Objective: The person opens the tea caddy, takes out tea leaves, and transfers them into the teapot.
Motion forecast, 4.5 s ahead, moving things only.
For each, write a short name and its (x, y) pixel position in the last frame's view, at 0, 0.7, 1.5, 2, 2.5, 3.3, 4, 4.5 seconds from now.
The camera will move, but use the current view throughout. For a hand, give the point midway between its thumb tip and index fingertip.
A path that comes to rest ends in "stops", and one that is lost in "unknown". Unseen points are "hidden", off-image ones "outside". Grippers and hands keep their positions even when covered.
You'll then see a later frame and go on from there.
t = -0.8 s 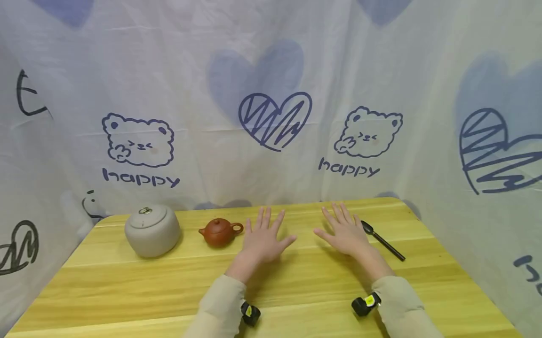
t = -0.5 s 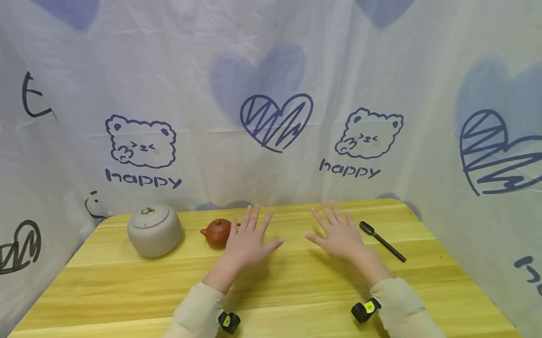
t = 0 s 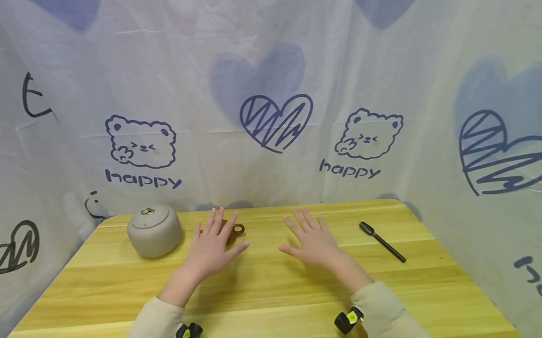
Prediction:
red clay teapot: (230, 235) (230, 235) (222, 237) (228, 239) (242, 241) (267, 242) (296, 243) (302, 244)
red clay teapot lid: (219, 226) (219, 226) (220, 226) (228, 228) (241, 230) (266, 231) (296, 232) (300, 233)
left hand: (243, 225) (219, 227) (218, 236) unknown

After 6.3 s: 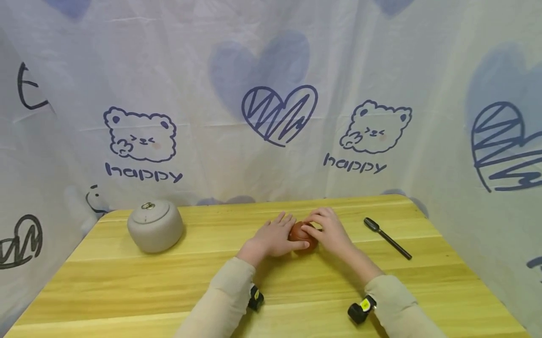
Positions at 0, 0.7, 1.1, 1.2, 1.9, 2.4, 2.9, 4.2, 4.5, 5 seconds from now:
red clay teapot lid: (302, 229) (314, 220) (330, 219) (333, 220) (340, 226) (341, 230) stops
right hand: (299, 223) (309, 215) (325, 213) (328, 215) (334, 219) (335, 222) (336, 223) (324, 213) (313, 217) (287, 228)

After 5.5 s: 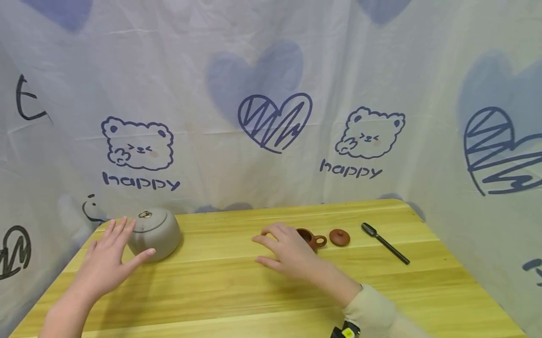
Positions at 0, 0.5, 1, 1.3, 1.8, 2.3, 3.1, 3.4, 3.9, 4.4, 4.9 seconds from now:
right hand: (253, 246) (230, 252) (217, 246) (213, 238) (198, 227) (176, 217) (154, 215) (150, 216) stops

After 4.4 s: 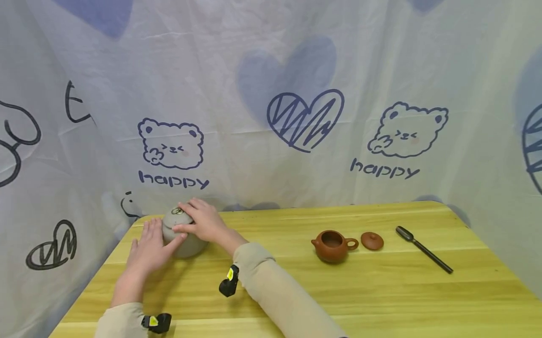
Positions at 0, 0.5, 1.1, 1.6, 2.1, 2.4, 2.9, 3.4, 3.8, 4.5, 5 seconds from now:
gray tea caddy lid: (180, 217) (179, 215) (186, 209) (205, 204) (221, 207) (227, 211) (233, 222) (236, 227) stops
right hand: (179, 213) (180, 212) (187, 206) (205, 201) (220, 204) (225, 207) (230, 216) (233, 219) (235, 223) (239, 214) (251, 210)

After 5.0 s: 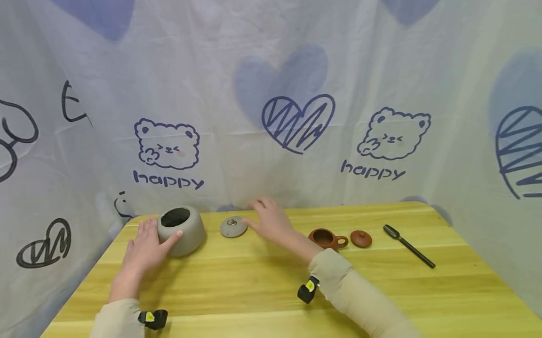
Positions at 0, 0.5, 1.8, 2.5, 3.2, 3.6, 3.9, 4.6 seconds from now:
black tea scoop: (409, 246) (409, 246) (409, 246) (409, 246) (410, 247) (410, 246) (411, 242) (408, 225)
right hand: (245, 209) (272, 212) (384, 230) (396, 241) (408, 250) (411, 249) (415, 244) (416, 231)

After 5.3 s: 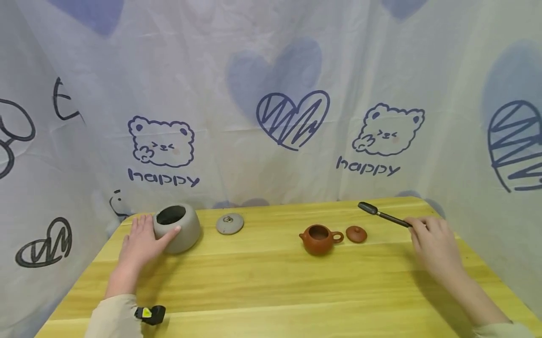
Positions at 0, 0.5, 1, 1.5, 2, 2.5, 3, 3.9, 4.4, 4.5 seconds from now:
black tea scoop: (388, 217) (370, 215) (344, 214) (314, 213) (281, 216) (254, 212) (228, 205) (194, 202) (187, 207) (186, 207)
right hand: (399, 223) (382, 220) (358, 217) (329, 214) (298, 214) (272, 210) (248, 204) (215, 198) (207, 202) (206, 200)

